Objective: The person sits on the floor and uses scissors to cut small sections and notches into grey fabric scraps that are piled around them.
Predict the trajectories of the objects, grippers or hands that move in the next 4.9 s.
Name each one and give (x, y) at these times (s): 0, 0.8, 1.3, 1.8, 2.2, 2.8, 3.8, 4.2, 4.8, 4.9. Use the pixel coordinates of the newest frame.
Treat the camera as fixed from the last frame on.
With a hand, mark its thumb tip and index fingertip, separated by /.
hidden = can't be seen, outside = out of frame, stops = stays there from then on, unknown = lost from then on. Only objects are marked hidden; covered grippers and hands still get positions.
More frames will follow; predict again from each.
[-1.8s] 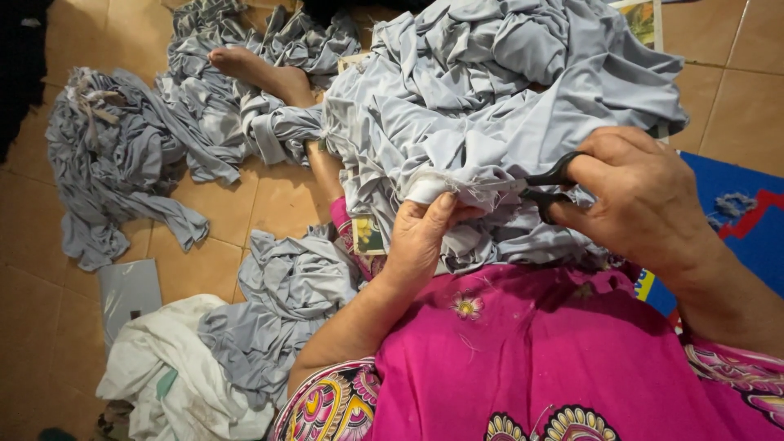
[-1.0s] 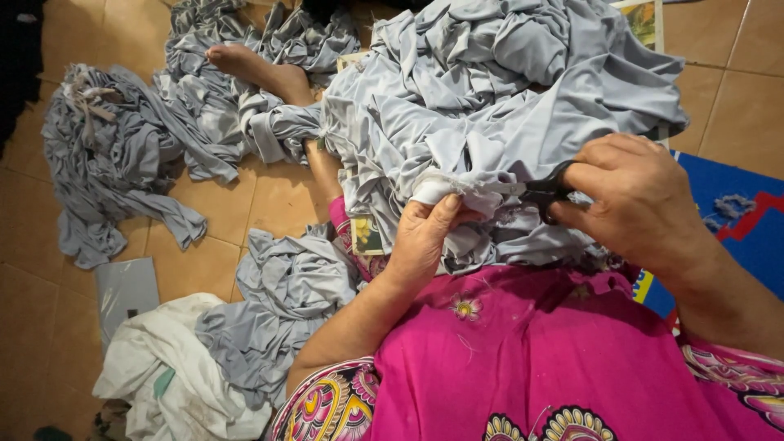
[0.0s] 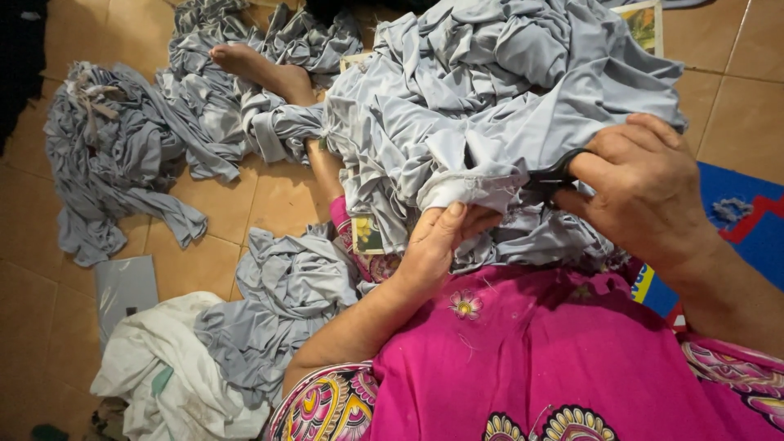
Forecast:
black-handled scissors: (539, 181) (538, 178) (525, 180) (535, 187) (495, 242) (551, 187) (602, 137) (538, 184) stops
left hand: (458, 205)/(484, 193) (461, 205)/(483, 195) (466, 210)/(481, 185) (467, 208)/(484, 184) (463, 200)/(476, 205) (411, 185)/(442, 167) (430, 191)/(466, 182) (414, 188)/(452, 180) (417, 192)/(462, 175) (422, 194)/(463, 176)
right hand: (549, 193)/(585, 175) (550, 195)/(598, 173) (542, 189)/(585, 173) (548, 193)/(576, 182) (498, 217)/(507, 207) (551, 202)/(582, 189) (564, 158)/(574, 140) (563, 200)/(591, 189) (566, 198)/(597, 177) (564, 197)/(596, 179)

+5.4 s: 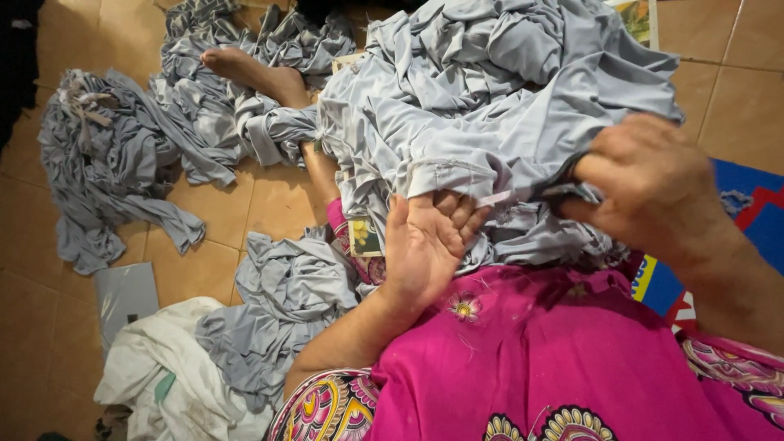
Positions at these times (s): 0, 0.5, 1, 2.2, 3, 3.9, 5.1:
black-handled scissors: (539, 191) (534, 204) (531, 177) (515, 172) (513, 190) (562, 178) (547, 184)
left hand: (397, 192)/(447, 170) (405, 204)/(463, 169) (389, 212)/(472, 176) (397, 214)/(464, 165) (464, 192)/(471, 186) (439, 197)/(452, 187) (427, 187)/(441, 187)
right hand: (554, 193)/(587, 175) (558, 193)/(584, 179) (548, 173)/(589, 161) (527, 173)/(573, 160) (507, 189)/(501, 172) (547, 208)/(549, 190) (545, 198)/(557, 181)

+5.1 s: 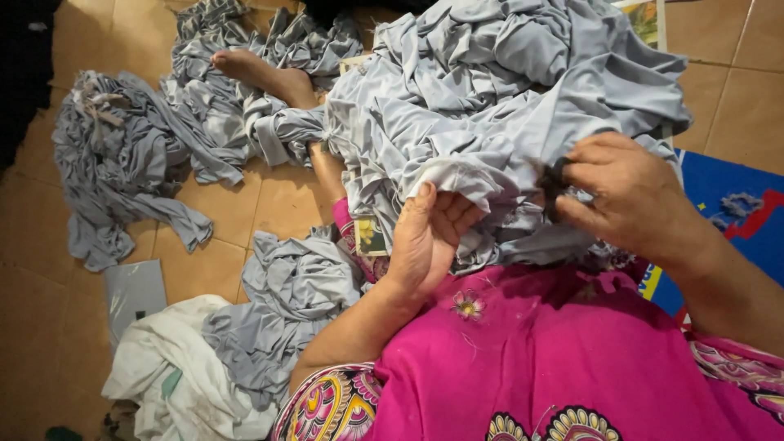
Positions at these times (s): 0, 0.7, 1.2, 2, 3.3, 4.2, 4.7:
black-handled scissors: (550, 184) (531, 174) (573, 176) (545, 185) (508, 225) (535, 210) (495, 273)
grey fabric garment: (492, 157) (494, 156) (497, 159) (492, 185) (487, 183) (488, 179) (493, 161)
left hand: (430, 187)/(443, 187) (432, 196)/(444, 197) (437, 202)/(463, 191) (443, 209)/(454, 221) (418, 195)/(436, 207) (409, 185)/(428, 199) (427, 194)/(430, 192)
right hand: (547, 198)/(560, 181) (551, 187)/(595, 167) (536, 200)/(555, 177) (523, 205)/(510, 184) (540, 240)/(564, 227) (540, 226)/(549, 212) (503, 250)/(492, 237)

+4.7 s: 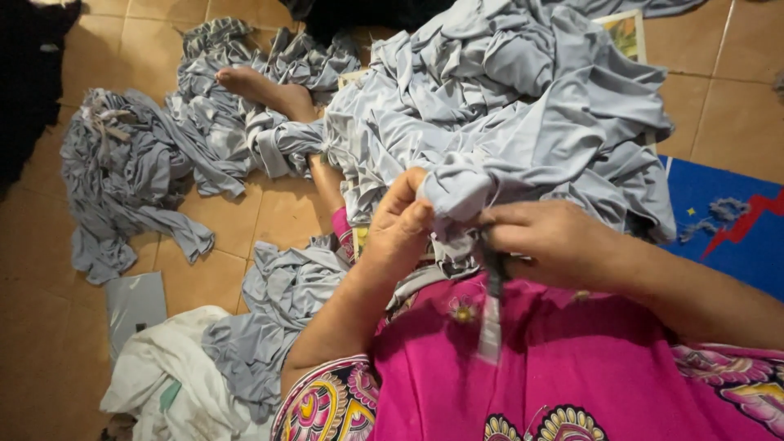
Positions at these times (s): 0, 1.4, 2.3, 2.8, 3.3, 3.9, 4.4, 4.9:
black-handled scissors: (492, 282) hidden (510, 273) (613, 105) (659, 132) (518, 191) (519, 187) (535, 203)
grey fabric garment: (488, 174) (365, 60) (445, 224) (462, 259) (521, 227) (485, 221) (477, 221) (453, 221)
left hand: (425, 206)/(428, 204) (275, 136)/(271, 140) unknown
right hand: (500, 259)/(489, 247) (429, 214)/(422, 220) (536, 282)/(529, 278) (587, 135)/(588, 133) (621, 165)/(605, 168) (503, 216)/(502, 193) (504, 215)/(501, 177) (524, 233)/(513, 203)

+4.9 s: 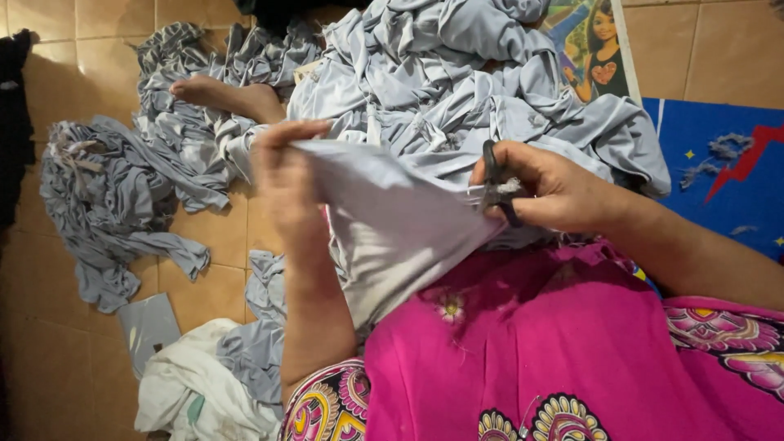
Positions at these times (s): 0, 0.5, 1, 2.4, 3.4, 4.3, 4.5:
black-handled scissors: (496, 186) (515, 136) (487, 182) (479, 193) (483, 198) (508, 186) (505, 189)
grey fabric garment: (410, 220) (457, 209) (454, 220) (435, 219) (445, 220) (462, 219) (463, 219)
left hand: (305, 152)/(301, 132) (449, 210)/(442, 196) (458, 213)/(451, 201) (425, 197)/(421, 188) (432, 203)/(431, 191) (466, 209)/(462, 194) (469, 217)/(466, 192)
right hand: (489, 219)/(474, 190) (494, 171)/(491, 129) (466, 201)/(462, 159) (509, 209)/(530, 194) (514, 215)/(542, 200) (480, 206)/(480, 183) (478, 206)/(477, 183)

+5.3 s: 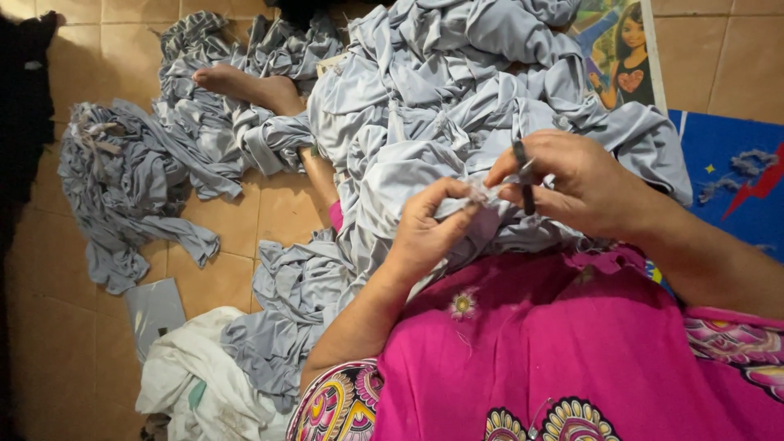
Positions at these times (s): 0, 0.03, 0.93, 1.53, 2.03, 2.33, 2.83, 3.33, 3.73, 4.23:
black-handled scissors: (524, 174) (531, 175) (501, 192) (498, 193) (497, 192) (497, 192) (499, 199) (498, 198) (496, 197) (549, 136)
grey fabric garment: (478, 220) (476, 220) (458, 218) (457, 217) (458, 215) (460, 216) (459, 217) (461, 218) (461, 217) (472, 211)
left hand: (474, 206)/(471, 198) (469, 201)/(465, 195) (440, 192)/(439, 179) (448, 194)/(441, 183) (447, 194)/(447, 187) (448, 197)/(450, 188) (450, 194)/(449, 194) (446, 200)/(450, 191) (450, 199)/(453, 198) (457, 199)/(461, 164)
right hand: (502, 195)/(493, 186) (504, 197)/(498, 189) (536, 208)/(567, 198) (522, 206)/(551, 201) (526, 205)/(553, 201) (525, 209)/(553, 202) (523, 221)/(545, 216) (532, 223)/(559, 206) (527, 213)/(552, 206) (517, 174)/(518, 168)

